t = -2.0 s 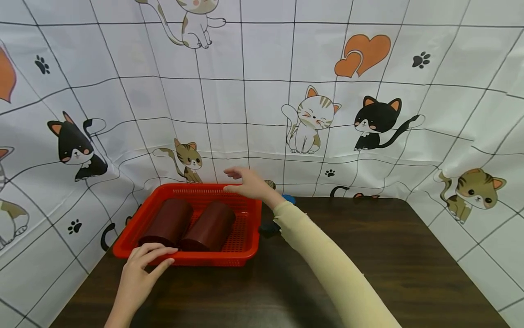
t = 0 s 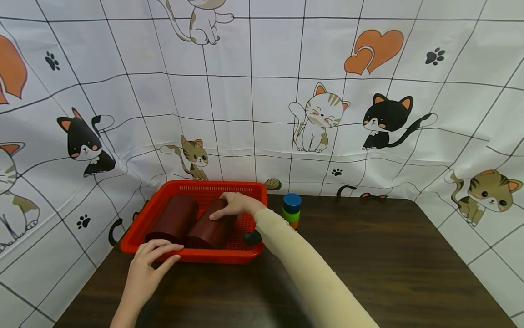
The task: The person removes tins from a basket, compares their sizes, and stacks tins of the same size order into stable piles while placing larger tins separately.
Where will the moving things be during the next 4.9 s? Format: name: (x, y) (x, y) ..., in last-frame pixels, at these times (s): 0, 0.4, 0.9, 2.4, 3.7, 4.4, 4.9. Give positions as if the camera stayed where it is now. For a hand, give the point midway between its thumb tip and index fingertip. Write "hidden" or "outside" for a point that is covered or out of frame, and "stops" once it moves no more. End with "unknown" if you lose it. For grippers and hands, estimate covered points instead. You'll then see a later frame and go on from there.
large maroon cylindrical tin: (212, 226) (208, 226) (208, 226) (215, 224) (215, 205) (224, 193) (252, 180)
right hand: (213, 210) (205, 210) (205, 224) (209, 224) (210, 195) (223, 181) (253, 167)

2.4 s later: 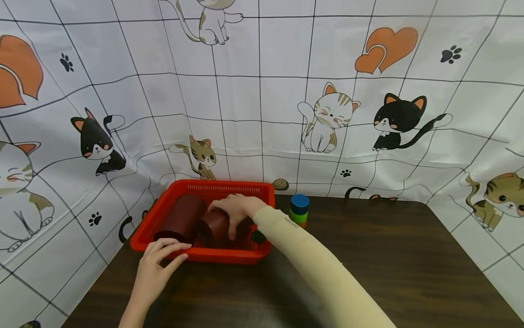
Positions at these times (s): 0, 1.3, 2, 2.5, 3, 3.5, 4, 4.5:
large maroon cylindrical tin: (223, 224) (222, 205) (231, 193) (260, 180) (299, 168) (327, 168) (345, 174) (361, 187)
right hand: (216, 224) (217, 195) (231, 181) (261, 168) (301, 158) (329, 158) (347, 166) (362, 179)

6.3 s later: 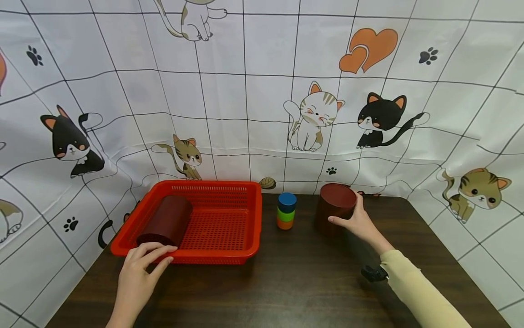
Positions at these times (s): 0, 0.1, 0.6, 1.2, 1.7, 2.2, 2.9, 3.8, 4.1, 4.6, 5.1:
right hand: (337, 203) (337, 203) (339, 204) (339, 206) (346, 199) (336, 167) (268, 155) (233, 158) (218, 160) (171, 176) (163, 199)

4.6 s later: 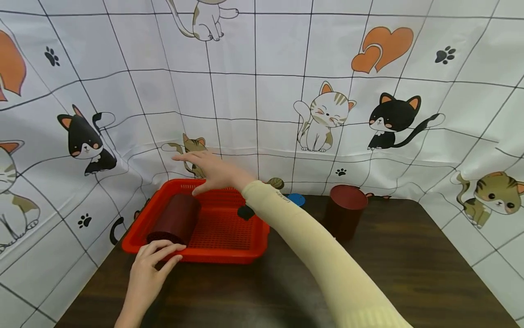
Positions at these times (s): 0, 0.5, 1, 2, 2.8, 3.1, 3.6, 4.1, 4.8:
large maroon cylindrical tin: (174, 220) (174, 220) (174, 219) (183, 223) (197, 223) (197, 222) (197, 211) (194, 193) (240, 155)
right hand: (181, 176) (173, 198) (171, 210) (183, 221) (193, 221) (194, 220) (189, 210) (187, 190) (242, 148)

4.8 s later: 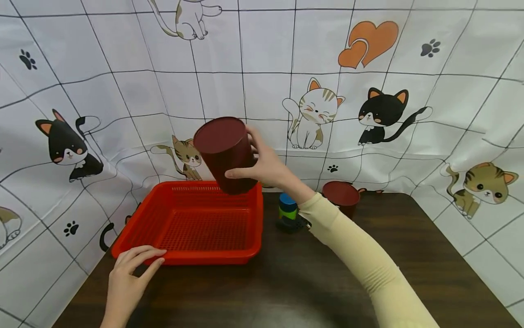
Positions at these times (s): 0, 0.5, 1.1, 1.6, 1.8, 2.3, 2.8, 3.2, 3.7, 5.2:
large maroon cylindrical tin: (227, 155) (291, 141) (366, 140) (403, 157) (402, 166) (397, 185) (388, 198) (384, 205) (384, 209) (386, 210)
right hand: (229, 148) (294, 135) (367, 137) (404, 152) (403, 161) (401, 180) (392, 194) (389, 198) (388, 203) (391, 205)

